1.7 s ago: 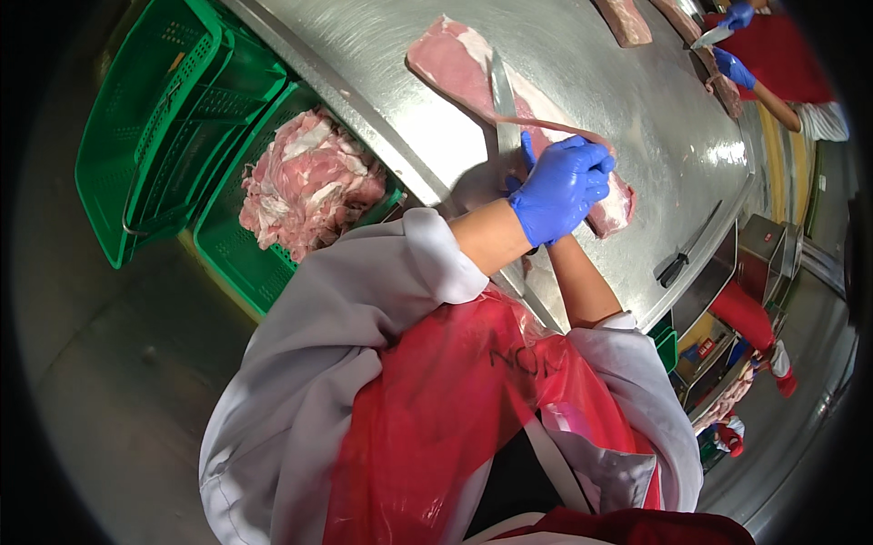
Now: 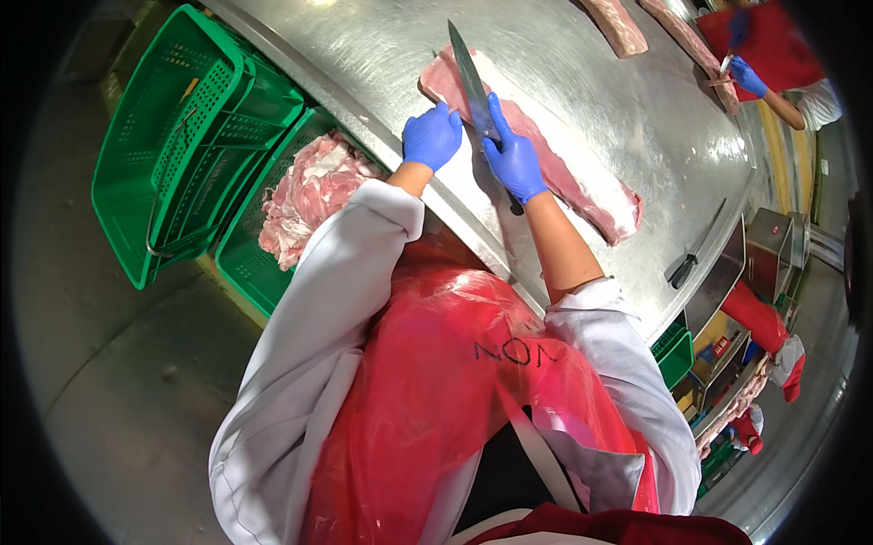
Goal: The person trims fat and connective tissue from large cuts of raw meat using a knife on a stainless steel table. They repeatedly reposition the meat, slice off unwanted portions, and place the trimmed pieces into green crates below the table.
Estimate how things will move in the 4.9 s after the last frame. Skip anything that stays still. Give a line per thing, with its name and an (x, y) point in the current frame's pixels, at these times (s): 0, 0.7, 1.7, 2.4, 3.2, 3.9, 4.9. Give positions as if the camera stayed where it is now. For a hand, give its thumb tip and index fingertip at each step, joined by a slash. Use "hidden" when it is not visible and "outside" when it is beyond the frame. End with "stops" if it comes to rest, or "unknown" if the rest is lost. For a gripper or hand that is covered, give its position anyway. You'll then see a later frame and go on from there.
large black-handled knife: (482, 112) (502, 112) (448, 121) (624, 260) (606, 269) (602, 249) (644, 250)
long pork loin: (539, 139) (539, 139) (539, 139) (539, 139) (542, 150) (538, 160) (573, 181)
left hand: (453, 112)/(443, 115) (458, 115)/(449, 117) (377, 124)/(378, 128) (501, 196)/(523, 190) (470, 121)/(481, 99) (536, 184)/(545, 140) (632, 181)/(623, 164)
right hand: (487, 143)/(496, 97) (500, 129)/(516, 91) (454, 138)/(454, 96) (605, 278)/(638, 261) (597, 282)/(623, 261) (596, 253)/(624, 239) (638, 257)/(663, 244)

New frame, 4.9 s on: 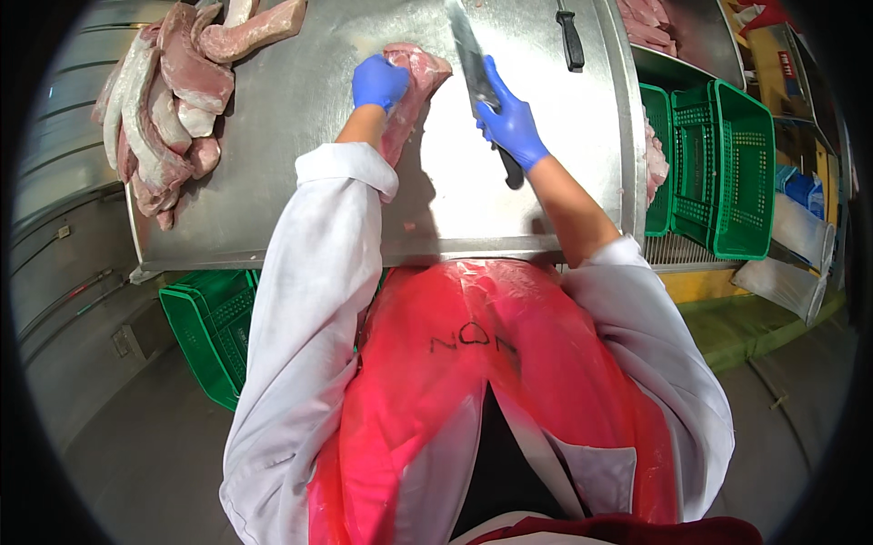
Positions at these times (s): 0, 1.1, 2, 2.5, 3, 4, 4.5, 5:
large black-handled knife: (482, 93) (439, 139) (409, 117) (429, 163) (402, 166) (382, 216) (334, 206) (324, 232)
long pork loin: (394, 125) (383, 136) (359, 150) stops
long wide strip of fat and meat: hidden hidden (367, 67) (343, 82) (331, 104) (266, 182) (222, 243) (202, 266)
left hand: (407, 67)/(393, 67) (386, 55)/(376, 60) (358, 43)/(365, 51) (319, 55)/(320, 63) (298, 109)/(302, 117) (190, 100)/(190, 110) (113, 173)/(120, 186) unknown
right hand: (482, 106)/(493, 61) (436, 130)/(419, 90) (407, 132)/(398, 91) (433, 169)/(411, 131) (413, 175)/(391, 139) (384, 218)/(363, 181) (349, 219)/(329, 183) (332, 240)/(313, 207)

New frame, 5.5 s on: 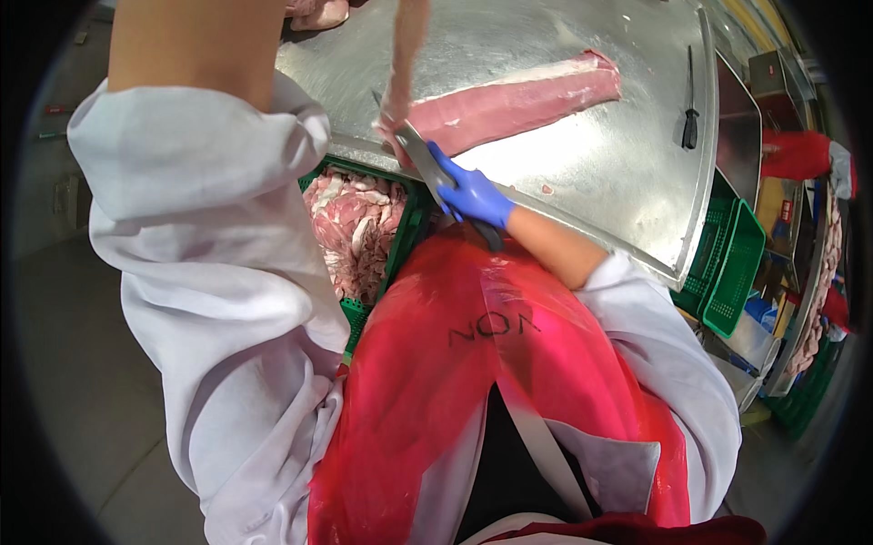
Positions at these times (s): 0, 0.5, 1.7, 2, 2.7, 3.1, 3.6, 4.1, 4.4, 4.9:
large black-handled knife: (435, 172) (560, 186) (627, 166) (622, 155) (643, 190) (626, 158) (624, 148) (672, 181) (683, 210) (669, 269)
long wide strip of fat and meat: (406, 52) (664, 53) (570, 172) (570, 180) (530, 139) (575, 198) (565, 203) (523, 160) (669, 124) (761, 266)
small piece of lean meat: hidden hidden hidden hidden (630, 153) (617, 126) (623, 132) (673, 161) (651, 192) (651, 192)
right hand: (441, 183)/(426, 139) (574, 219)/(564, 187) (634, 193)/(634, 168) (626, 173)/(625, 150) (650, 218)/(652, 194) (628, 178)/(630, 155) (630, 158)/(628, 139) (680, 195)/(669, 184) (686, 236)/(668, 246) (676, 296)/(656, 286)

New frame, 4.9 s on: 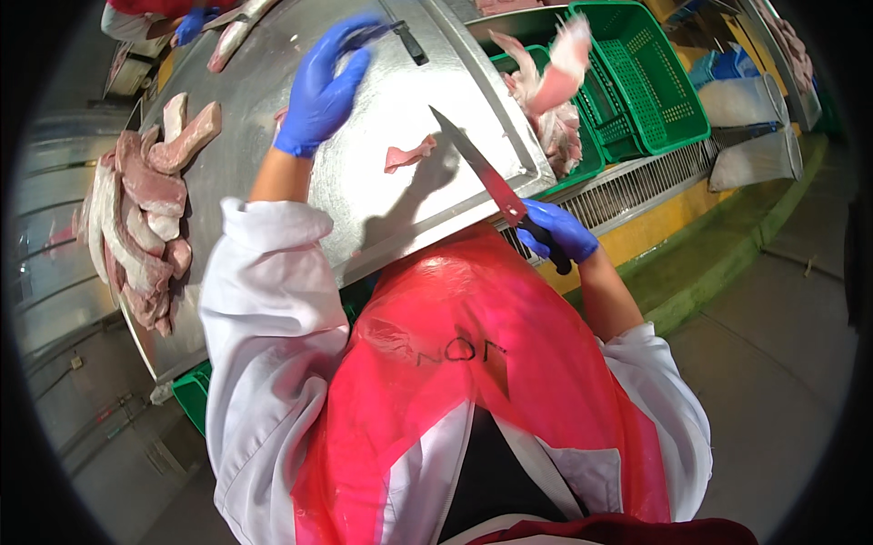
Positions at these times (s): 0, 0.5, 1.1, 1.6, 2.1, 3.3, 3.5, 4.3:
large black-handled knife: (499, 188) (489, 143) (330, 99) (333, 165) (371, 124) (315, 162) (354, 173) (309, 156)
long pork loin: (281, 123) (281, 123) (281, 123) (230, 226) (264, 172) (270, 180) (278, 182) (282, 183)
small piece of lean meat: (408, 154) (345, 215) hidden hidden hidden hidden hidden hidden
left hand: (381, 62)/(385, 33) (350, 235)/(351, 228) (288, 368)/(285, 367) (230, 213)/(228, 209) (301, 120)/(300, 117) (278, 127)/(278, 127) stops
right hand: (532, 204)/(509, 212) (493, 165)/(486, 156) (325, 106)/(325, 76) (337, 173)/(334, 137) (371, 137)/(377, 97) (318, 168)/(309, 138) (363, 181)/(356, 147) (308, 159)/(302, 129)

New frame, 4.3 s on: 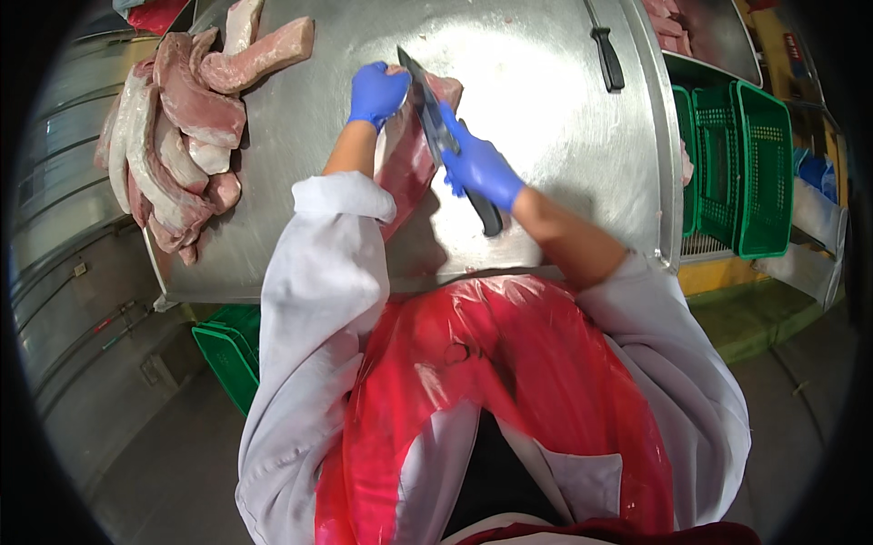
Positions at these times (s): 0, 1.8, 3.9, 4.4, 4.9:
large black-handled knife: (445, 139) (414, 204) (322, 295) (473, 178) (554, 187)
long pork loin: (402, 163) (378, 183) (378, 183) (378, 183) (412, 148)
long narrow strip of fat and meat: hidden (349, 130) hidden (249, 375) (249, 375)
left hand: (406, 73)/(398, 79) (312, 65)/(319, 68) unknown
right hand: (446, 145)/(442, 99) (413, 208)/(399, 165) (334, 309)/(304, 289) (484, 202)/(476, 152) (547, 213)/(570, 166)

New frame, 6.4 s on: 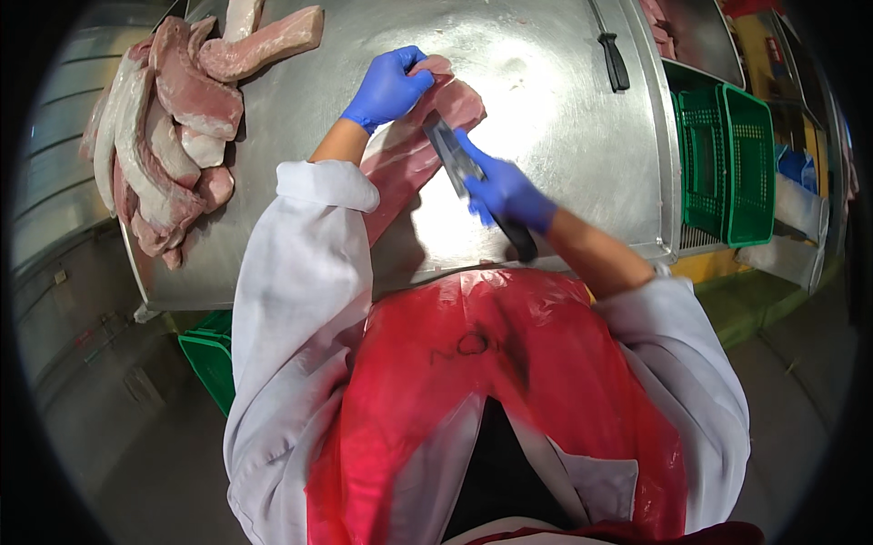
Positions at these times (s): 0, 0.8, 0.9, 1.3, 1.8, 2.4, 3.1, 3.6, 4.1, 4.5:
large black-handled knife: (468, 177) (453, 203) (429, 176) (399, 195) (350, 255) (454, 177) (493, 211) (412, 151) (409, 190) (390, 231)
pink strip of meat and membrane: (431, 71) (387, 85) (382, 95) (324, 156) (171, 286) (300, 357) hidden hidden hidden hidden
small scrap of sinew: hidden hidden hidden hidden hidden hidden hidden hidden (362, 121) (321, 136)
left hand: (428, 75)/(429, 73) (376, 64)/(379, 61) (386, 64)/(383, 69) (302, 92)/(310, 92) (123, 320)/(106, 302) (278, 378)/(272, 376) (367, 173)/(356, 159) (377, 138)/(377, 136) (361, 128)/(360, 125) (309, 148)/(310, 145)
right hand: (465, 167)/(456, 124) (462, 214)/(444, 167) (437, 187)/(420, 140) (412, 207)/(395, 163) (353, 259)/(327, 231) (465, 188)/(452, 147) (505, 239)/(506, 196) (419, 165)/(419, 122) (410, 199)/(405, 158) (400, 244)/(386, 202)

